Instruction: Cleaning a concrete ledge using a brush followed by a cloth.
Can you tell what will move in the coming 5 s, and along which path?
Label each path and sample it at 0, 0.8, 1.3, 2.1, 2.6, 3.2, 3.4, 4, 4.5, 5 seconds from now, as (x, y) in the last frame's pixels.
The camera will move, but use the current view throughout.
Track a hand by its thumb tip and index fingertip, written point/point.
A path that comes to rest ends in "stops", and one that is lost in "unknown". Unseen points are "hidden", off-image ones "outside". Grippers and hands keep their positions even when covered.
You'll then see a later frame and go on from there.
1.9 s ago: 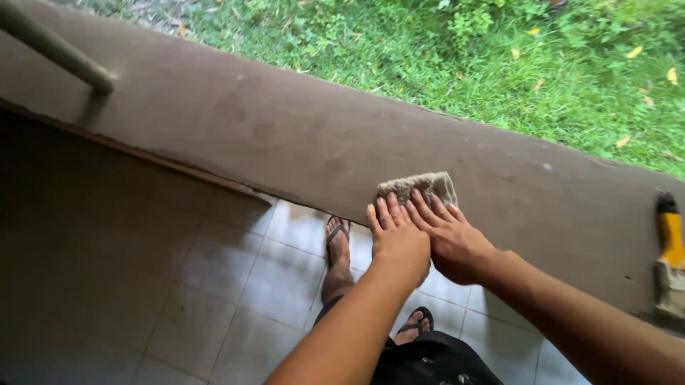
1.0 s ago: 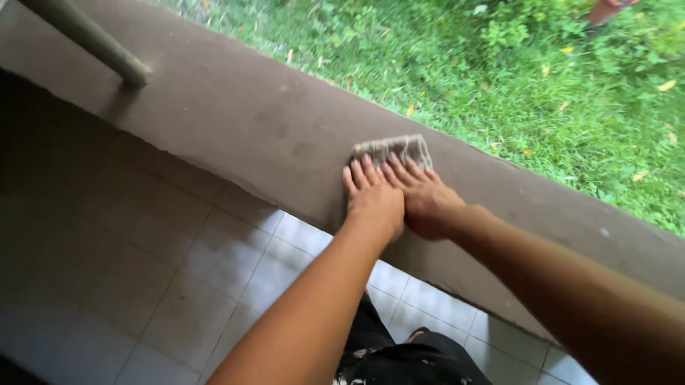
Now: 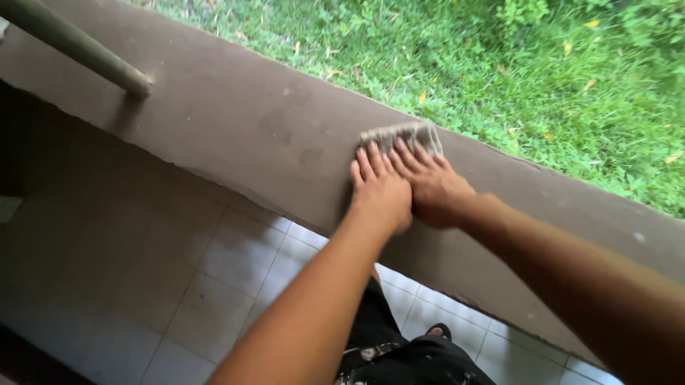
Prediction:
folded grey-beige cloth: (400, 141) (408, 214) (389, 146) (437, 212) (446, 194) (447, 136) (464, 186) (488, 210) (475, 138) (512, 263)
left hand: (397, 198)/(384, 154) (405, 277)/(389, 222) (387, 207)/(373, 158) (431, 290)/(418, 223) (435, 270)/(426, 207) (430, 206)/(425, 147) (447, 253)/(444, 191) (468, 278)/(467, 216) (459, 201)/(457, 144) (497, 337)/(496, 267)
right hand: (406, 203)/(390, 157) (415, 272)/(399, 226) (394, 205)/(381, 162) (436, 279)/(426, 227) (439, 261)/(433, 209) (439, 199)/(434, 150) (454, 250)/(451, 197) (473, 273)/(474, 222) (464, 197)/(464, 150) (493, 329)/(497, 271)

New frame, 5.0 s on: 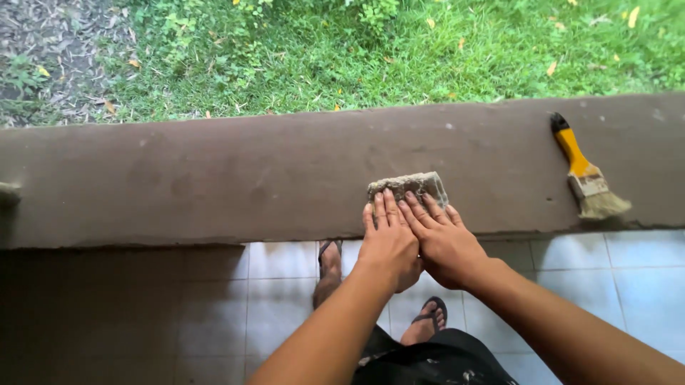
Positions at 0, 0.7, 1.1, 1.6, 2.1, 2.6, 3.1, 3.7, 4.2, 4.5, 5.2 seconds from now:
folded grey-beige cloth: (407, 191) (395, 99) (413, 147) (436, 179) (427, 97) (447, 183) (463, 140) (436, 150) (395, 184) (341, 117) (337, 193)
left hand: (417, 255)/(396, 200) (393, 152)/(384, 106) (416, 204)/(400, 155) (439, 240)/(422, 186) (422, 149)/(414, 101) (452, 248)/(437, 190) (459, 204)/(449, 144) (435, 212)/(425, 157) (403, 243)/(383, 193) (349, 173)/(331, 129) (360, 249)/(330, 207)
right hand: (417, 251)/(401, 204) (404, 161)/(389, 113) (414, 216)/(408, 161) (433, 241)/(428, 188) (426, 156)/(421, 109) (450, 246)/(443, 195) (464, 197)/(456, 151) (438, 208)/(432, 162) (406, 245)/(389, 194) (357, 173)/(338, 129) (364, 246)/(334, 208)

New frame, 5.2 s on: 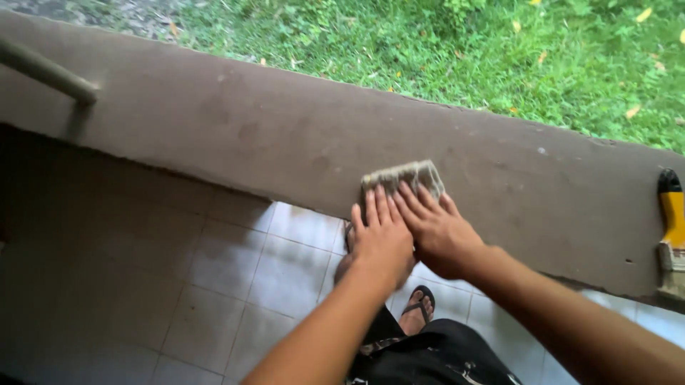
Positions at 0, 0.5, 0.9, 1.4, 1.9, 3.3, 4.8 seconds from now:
folded grey-beige cloth: (402, 182) (367, 141) (334, 85) (366, 176) (342, 137) (348, 118) (319, 97)
left hand: (410, 245)/(390, 194) (370, 191)/(355, 152) (339, 145)/(322, 98) (374, 236)/(355, 189) (350, 197)/(331, 151) (352, 178)/(336, 129) (325, 156)/(307, 108)
right hand: (416, 244)/(395, 197) (377, 197)/(360, 154) (346, 137)/(327, 97) (380, 230)/(360, 190) (356, 191)/(336, 152) (363, 174)/(344, 133) (337, 149)/(314, 109)

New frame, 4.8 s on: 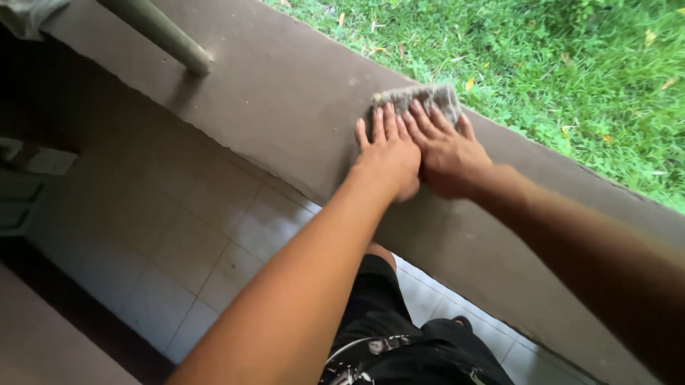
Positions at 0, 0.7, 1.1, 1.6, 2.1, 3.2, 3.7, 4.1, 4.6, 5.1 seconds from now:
folded grey-beige cloth: (415, 105) (450, 211) (448, 164) (436, 122) (465, 223) (452, 163) (465, 212) (439, 124) (443, 160) (448, 196)
left hand: (405, 172)/(397, 113) (444, 282)/(430, 221) (433, 228)/(427, 174) (425, 191)/(416, 134) (456, 296)/(447, 236) (438, 229)/(433, 174) (455, 282)/(444, 220) (426, 189)/(420, 135) (433, 226)/(424, 171) (445, 265)/(432, 206)
right hand: (419, 167)/(405, 116) (455, 276)/(439, 226) (441, 228)/(435, 177) (434, 192)/(425, 137) (464, 289)/(454, 238) (448, 229)/(441, 176) (461, 275)/(453, 225) (437, 189)/(429, 138) (441, 228)/(432, 174) (450, 261)/(439, 211)

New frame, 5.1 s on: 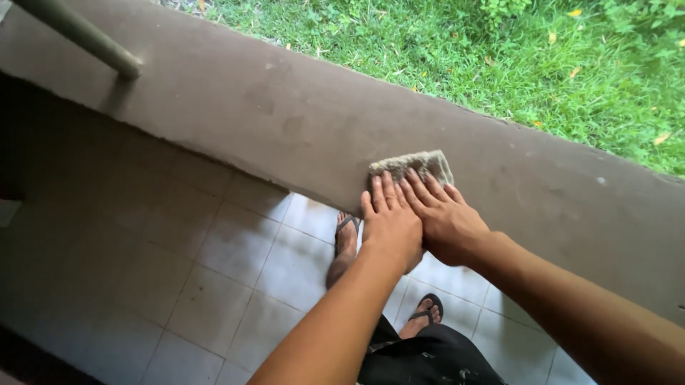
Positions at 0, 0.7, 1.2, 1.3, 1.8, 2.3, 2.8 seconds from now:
folded grey-beige cloth: (410, 171) (379, 111) (420, 185) (421, 181) (373, 104) (391, 156) (406, 177)
left hand: (414, 234)/(397, 182) (382, 180)/(366, 127) (423, 250)/(407, 197) (419, 244)/(406, 194) (374, 167)/(361, 120) (395, 215)/(379, 170) (407, 237)/(393, 188)
right hand: (418, 230)/(404, 185) (391, 175)/(372, 128) (430, 248)/(411, 200) (426, 240)/(410, 191) (383, 168)/(365, 123) (404, 218)/(384, 168) (417, 236)/(400, 192)

